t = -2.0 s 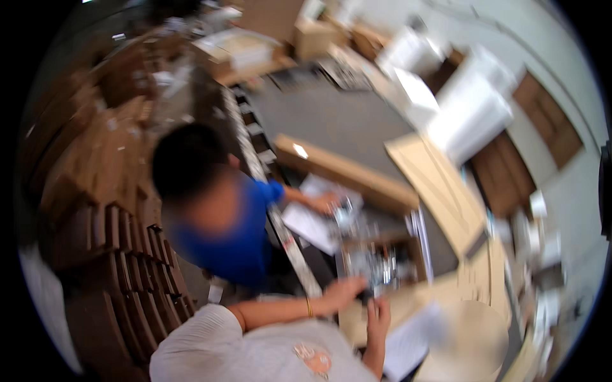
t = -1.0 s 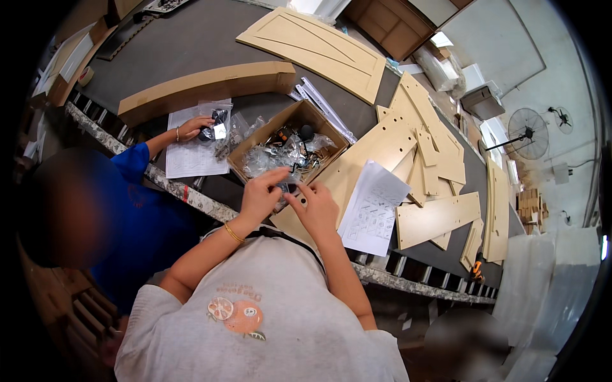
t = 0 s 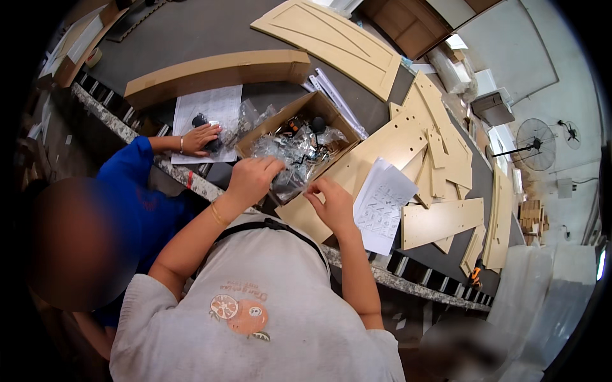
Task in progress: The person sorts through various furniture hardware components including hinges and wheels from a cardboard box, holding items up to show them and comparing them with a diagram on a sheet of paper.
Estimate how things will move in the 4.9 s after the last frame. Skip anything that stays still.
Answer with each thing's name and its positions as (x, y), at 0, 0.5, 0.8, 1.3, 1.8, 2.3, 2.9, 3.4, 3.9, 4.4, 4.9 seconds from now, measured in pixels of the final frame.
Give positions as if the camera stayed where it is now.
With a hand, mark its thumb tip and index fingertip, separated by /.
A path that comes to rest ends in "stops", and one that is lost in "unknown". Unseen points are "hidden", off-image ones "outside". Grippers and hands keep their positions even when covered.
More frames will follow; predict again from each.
clear zip bag of black casters: (290, 178) (285, 177) (283, 175) (289, 176) (283, 179) (281, 178) (285, 184) (286, 186) (293, 179) (288, 192) (282, 191)
left hand: (276, 176)/(280, 172) (271, 174)/(275, 170) (261, 177)/(263, 174) (274, 173)/(274, 167) (266, 170)/(265, 165) (261, 165)/(267, 158) (284, 177)/(282, 173) (285, 176)/(283, 173) (285, 168)/(287, 164) (287, 173)/(285, 173) (285, 171)/(285, 167)
right hand: (305, 198)/(310, 193) (300, 184)/(300, 179) (301, 180)/(299, 178) (309, 179)/(312, 175) (296, 174)/(297, 170) (297, 173)/(300, 173) (296, 175)/(299, 176) (298, 176)/(299, 176) (324, 170)/(316, 168) (314, 187)/(310, 181) (301, 187)/(301, 183)

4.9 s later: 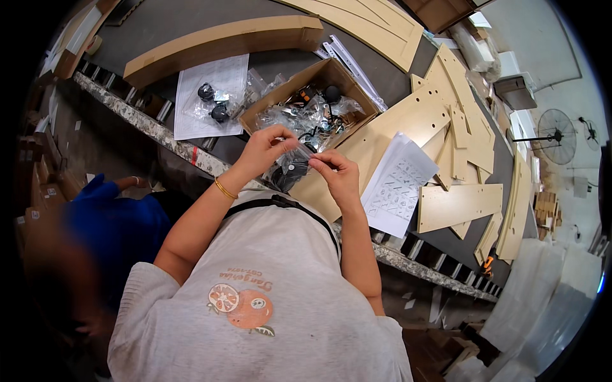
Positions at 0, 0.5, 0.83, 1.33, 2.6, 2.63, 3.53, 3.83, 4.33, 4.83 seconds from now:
clear zip bag of black casters: (291, 167) (287, 174) (286, 174) (291, 175) (289, 175) (289, 176) (287, 175) (292, 182) (301, 174) (265, 115)
left hand: (295, 146)/(295, 141) (297, 164)/(299, 158) (290, 164)/(293, 155) (295, 164)/(294, 159) (293, 157)/(290, 154) (292, 157)/(289, 155) (295, 160)/(289, 150) (286, 188)/(284, 181) (287, 177)/(281, 171) (240, 94)/(246, 94)
right hand: (312, 163)/(313, 159) (311, 168)/(311, 160) (308, 170)/(308, 162) (312, 169)/(314, 163) (302, 161)/(305, 160) (302, 162)/(305, 161) (314, 175)/(319, 173) (302, 193)/(307, 190) (330, 198)/(336, 195) (390, 180)/(393, 178)

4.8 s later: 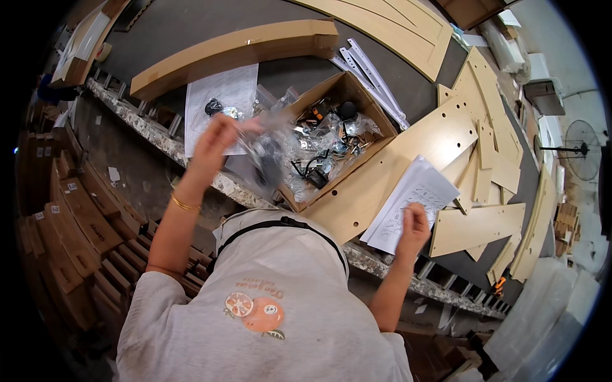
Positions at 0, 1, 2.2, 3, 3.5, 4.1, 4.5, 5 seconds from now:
clear zip bag of black casters: (262, 158) (230, 85) stops
left hand: (237, 129)/(244, 129) (277, 110)/(279, 97) (313, 175)/(323, 168) (274, 156)/(285, 141) (273, 146)/(276, 134) (282, 131)/(281, 127) (281, 137)/(286, 132) (272, 153)/(281, 143)
right hand: (403, 211)/(406, 210) (413, 249)/(411, 248) (350, 211)/(355, 200) (368, 230)/(372, 227) (369, 239)/(372, 237) (322, 192)/(324, 188) (317, 155)/(324, 130) (322, 177)/(320, 170)

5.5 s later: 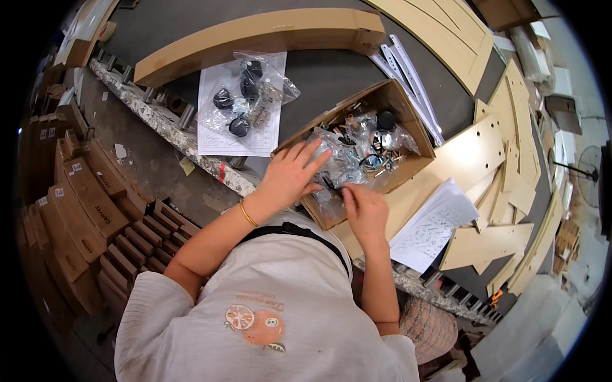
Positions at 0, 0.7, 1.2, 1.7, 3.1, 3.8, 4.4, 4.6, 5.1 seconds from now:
clear plastic zip bag: (330, 199) (396, 162) (354, 217) (332, 199) (338, 162) (330, 194) (340, 195) (338, 193) (330, 185)
black caster wheel with metal plate: (385, 120) (385, 120) (385, 120) (385, 120) (393, 172) (344, 182) (342, 200) (342, 197) (328, 191)
left hand: (315, 188)/(329, 152) (346, 191)/(354, 146) (344, 215)/(357, 188) (271, 180)/(270, 161) (330, 158)/(334, 147) (329, 191)/(338, 165) (325, 209)/(331, 160) (327, 218)/(331, 164) (306, 199)/(316, 151)
right hand: (345, 190)/(345, 185) (403, 171)/(402, 169) (374, 215)/(361, 209) (352, 215)/(352, 220) (372, 196)/(394, 153) (341, 199)/(357, 164) (332, 208)/(357, 184) (334, 204)/(360, 182) (349, 188)/(356, 174)

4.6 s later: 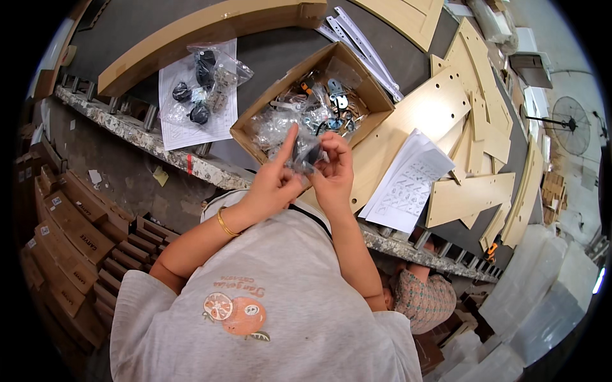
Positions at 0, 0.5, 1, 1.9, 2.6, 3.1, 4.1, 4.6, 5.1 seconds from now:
clear plastic zip bag: (304, 155) (294, 147) (275, 128) (286, 158) (288, 169) (291, 155) (304, 159) (298, 162) (295, 165)
black caster wheel with metal plate: (308, 156) (292, 151) (274, 130) hidden hidden hidden hidden hidden hidden
black caster wheel with metal plate: hidden hidden (309, 156) (287, 143) (288, 151) (286, 140) (300, 152) (287, 158) (288, 160)
left hand: (297, 182)/(292, 127) (273, 164)/(274, 113) (266, 134)/(266, 121) (278, 134)/(286, 128) (273, 137)/(283, 129) (272, 146)/(275, 111) (293, 163)/(312, 138) (290, 179)/(308, 142) (288, 175)/(302, 146)
right hand: (302, 167)/(324, 140) (314, 148)/(318, 131) (315, 167)/(322, 152) (295, 154)/(295, 149) (300, 157)/(296, 142) (313, 149)/(311, 135) (331, 163)/(331, 154) (316, 164)/(322, 156) (312, 156)/(313, 154)

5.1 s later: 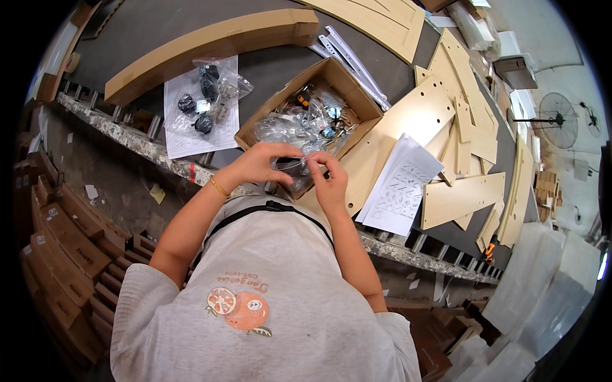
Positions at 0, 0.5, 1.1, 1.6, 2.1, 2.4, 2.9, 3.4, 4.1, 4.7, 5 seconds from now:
clear plastic zip bag: (295, 171) (300, 168) (303, 162) (298, 159) (293, 171) (291, 173) (294, 169) (294, 169) (293, 174) (293, 163) (300, 168)
black caster wheel with metal plate: (288, 165) (293, 163) (299, 164) (293, 150) (289, 169) (289, 172) (290, 170) (292, 171) (293, 179) (286, 171) (299, 173)
left hand: (288, 180)/(300, 153) (302, 166)/(304, 143) (312, 149)/(314, 143) (298, 115)/(304, 130) (294, 145)/(301, 150) (296, 155)/(297, 153) (297, 150)/(300, 150) (298, 147)/(301, 147) (302, 160)/(303, 157) (299, 150)/(301, 148) (296, 154)/(300, 148)
right hand: (309, 162)/(310, 160) (318, 159)/(316, 156) (327, 151)/(327, 146) (304, 173)/(313, 147) (320, 156)/(316, 152) (310, 164)/(312, 160) (325, 160)/(321, 157) (321, 157)/(320, 154) (310, 161)/(308, 159) (376, 163)/(371, 161) (322, 158)/(319, 154)

